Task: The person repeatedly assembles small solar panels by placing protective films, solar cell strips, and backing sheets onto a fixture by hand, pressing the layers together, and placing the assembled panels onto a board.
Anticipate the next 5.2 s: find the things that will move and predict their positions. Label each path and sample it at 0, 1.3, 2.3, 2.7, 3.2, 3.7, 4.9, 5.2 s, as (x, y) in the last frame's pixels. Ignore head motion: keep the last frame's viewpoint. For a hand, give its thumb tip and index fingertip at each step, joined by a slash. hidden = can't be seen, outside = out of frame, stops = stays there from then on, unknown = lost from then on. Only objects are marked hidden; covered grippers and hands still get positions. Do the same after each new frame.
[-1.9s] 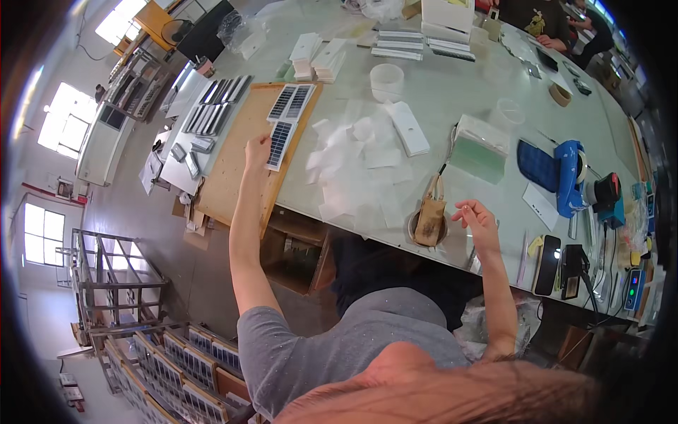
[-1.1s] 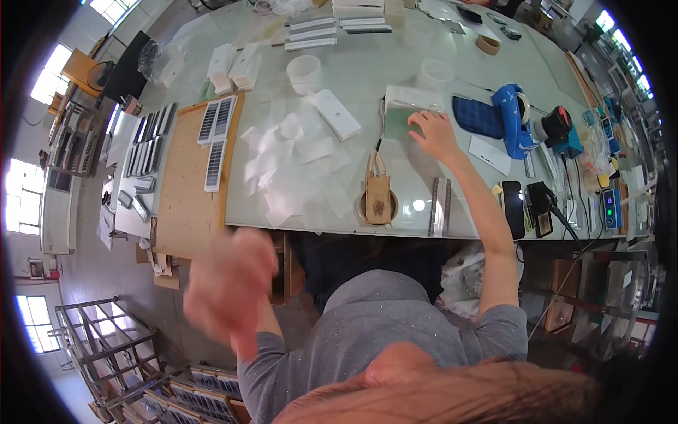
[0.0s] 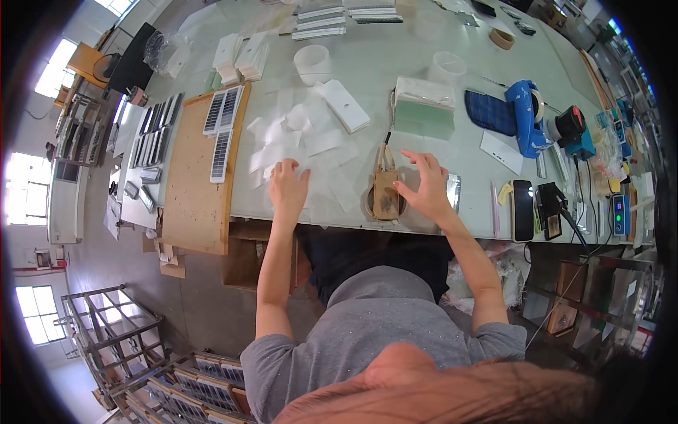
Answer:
clear glass plate: (404, 178) (386, 179) hidden hidden hidden hidden hidden hidden
translucent film strip: (286, 170) (392, 196) (389, 199) (387, 190) stops
solar cell strip: hidden hidden hidden hidden hidden (450, 200) (388, 190) (387, 190)
left hand: (307, 168)/(295, 165) (380, 209)/(387, 199) (372, 235)/(380, 233) (380, 226)/(380, 221) (382, 233)/(384, 221) (381, 237)/(386, 223) stops
right hand: (398, 185)/(404, 152) (392, 202)/(395, 205) (391, 188)/(402, 185) (389, 176)/(400, 173) (417, 175)/(430, 153) (447, 206)/(458, 172) (391, 175)/(396, 161) (391, 176)/(396, 161)

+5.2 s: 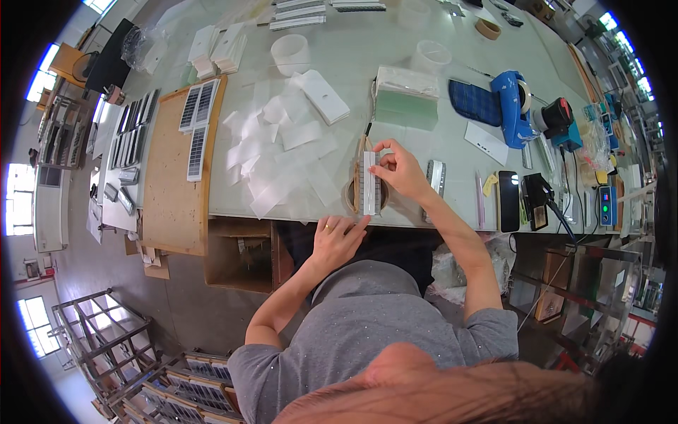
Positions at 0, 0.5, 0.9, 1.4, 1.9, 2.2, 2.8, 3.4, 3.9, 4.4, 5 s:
solar cell strip: (369, 183) (369, 183) (370, 184) (369, 185) (369, 185) (370, 185) (368, 186) hidden hidden hidden (377, 196)
white backing sheet: (323, 96) (323, 96) (323, 96) (323, 96) (323, 96) (323, 96) (320, 96) (371, 178) (368, 185) (369, 184) (374, 194)
left hand: (361, 232)/(368, 217) (361, 232)/(369, 217) (362, 232)/(368, 217) (360, 232)/(368, 218) (360, 233)/(368, 218) (360, 233)/(370, 221) (330, 118)/(324, 108) (356, 217)/(361, 212) (354, 223)/(353, 221) (357, 221)/(359, 216) (357, 189)/(373, 177)
right hand: (372, 168)/(377, 153) (372, 169)/(377, 153) (370, 171)/(376, 152) (368, 172)/(376, 154) (368, 173)/(375, 156) (367, 172)/(376, 155) (365, 174)/(373, 164) (376, 173)/(379, 175) (372, 184)/(385, 183) (372, 184)/(387, 175) (384, 182)/(387, 173)

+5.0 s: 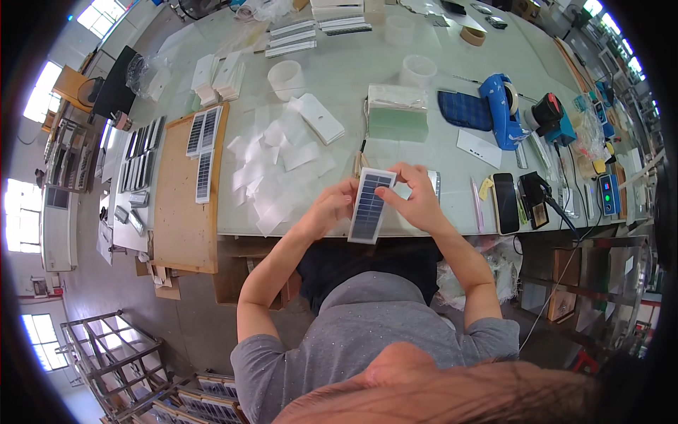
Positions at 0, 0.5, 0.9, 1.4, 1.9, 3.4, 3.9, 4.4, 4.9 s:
solar cell strip: (371, 206) (369, 209) (370, 210) (365, 209) (198, 179) stops
white backing sheet: (371, 206) (369, 210) (371, 210) (366, 209) (199, 178) hidden hidden hidden hidden
clear glass plate: hidden hidden hidden hidden hidden (374, 176) (357, 206) (357, 206) hidden
translucent film strip: hidden hidden hidden hidden hidden (296, 173) (313, 188) (340, 204) (361, 201)
left hand: (355, 202)/(369, 190) (354, 209)/(366, 206) (357, 212)/(367, 208) (351, 210)/(360, 206) (191, 173)/(192, 167) (300, 174)/(297, 167) (309, 190)/(308, 176) (346, 216)/(326, 186) (359, 237)/(361, 229)
right hand: (380, 194)/(381, 185) (385, 189)/(378, 193) (385, 188)/(379, 194) (379, 186)/(372, 191) (390, 184)/(380, 184) (375, 188)/(378, 163) (324, 194)/(323, 173) (346, 198)/(350, 195) (371, 184)/(379, 182)

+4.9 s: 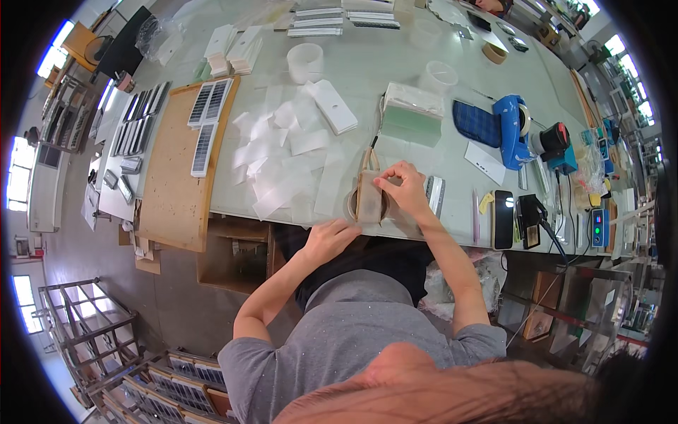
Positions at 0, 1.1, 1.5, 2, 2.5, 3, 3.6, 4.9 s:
solar cell strip: hidden hidden (431, 205) (431, 205) (375, 194) (371, 196) stops
left hand: (357, 233)/(361, 225) (367, 241)/(365, 226) (359, 232)/(361, 224) (361, 242)/(367, 229) (360, 245)/(368, 229) (360, 244)/(368, 229) (359, 247)/(367, 229) (354, 246)/(367, 229)
right hand: (376, 181)/(383, 180) (379, 176)/(390, 155) (428, 202)/(442, 174) (432, 202)/(446, 176) (380, 179)/(385, 162) (372, 182)/(379, 167) stops

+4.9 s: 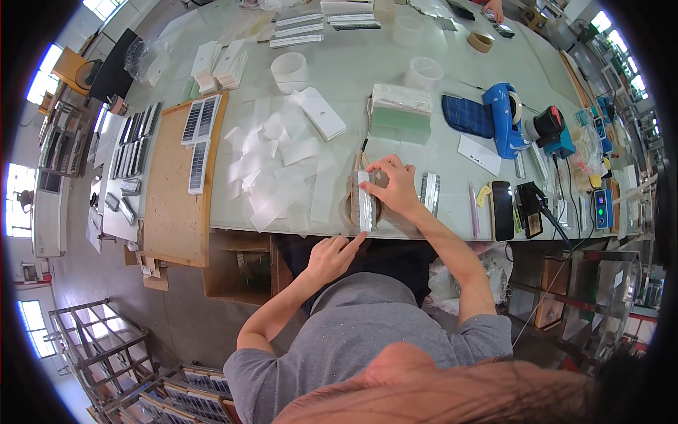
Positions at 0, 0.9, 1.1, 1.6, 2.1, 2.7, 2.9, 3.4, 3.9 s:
white backing sheet: (321, 112) (317, 112) (323, 111) (314, 108) (368, 195) (364, 201) (364, 201) (367, 198) (363, 206)
left hand: (354, 250)/(364, 232) (323, 125)/(320, 119) (335, 129)/(325, 120) (315, 115)/(314, 114) (352, 234)/(356, 228) (354, 237)/(352, 236) (354, 237)/(353, 234) (354, 227)/(361, 214) (337, 202)/(340, 203)
right hand: (363, 188)/(370, 172) (359, 186)/(364, 180) (362, 184)/(368, 180) (358, 186)/(363, 182) (366, 191)/(374, 188) (363, 199)/(377, 193) (364, 200)/(377, 189) (369, 226)/(374, 210) (374, 194)/(389, 185)

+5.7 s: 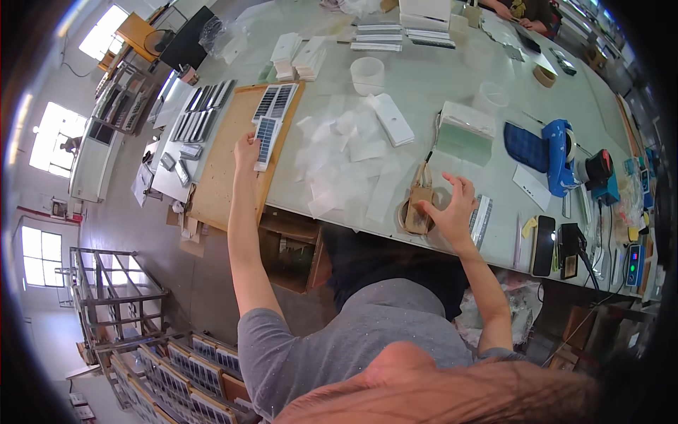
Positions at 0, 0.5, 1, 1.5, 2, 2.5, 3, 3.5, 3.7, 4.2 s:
clear glass plate: (436, 206) (439, 199) (423, 201) (420, 199) (421, 200) (421, 200) (421, 200) hidden hidden hidden
translucent film strip: hidden hidden (349, 178) (343, 191) (399, 194) (402, 196) (396, 207) (417, 215) (417, 212) (416, 209)
left hand: (258, 139)/(259, 133) (353, 175)/(345, 166) (356, 180)/(352, 175) (346, 184)/(344, 182) (386, 199)/(395, 188) (395, 206)/(397, 192) (382, 188)/(385, 188) (378, 208)/(386, 199) (392, 243)/(404, 239) (401, 237)/(402, 233)
right hand: (421, 205)/(446, 176) (428, 205)/(447, 181) (418, 205)/(429, 190) (406, 204)/(413, 198) (398, 199)/(402, 196) (402, 198)/(402, 198) (403, 221)/(403, 220) (429, 208)/(433, 205) (430, 203)/(434, 201) (430, 198)/(433, 198)

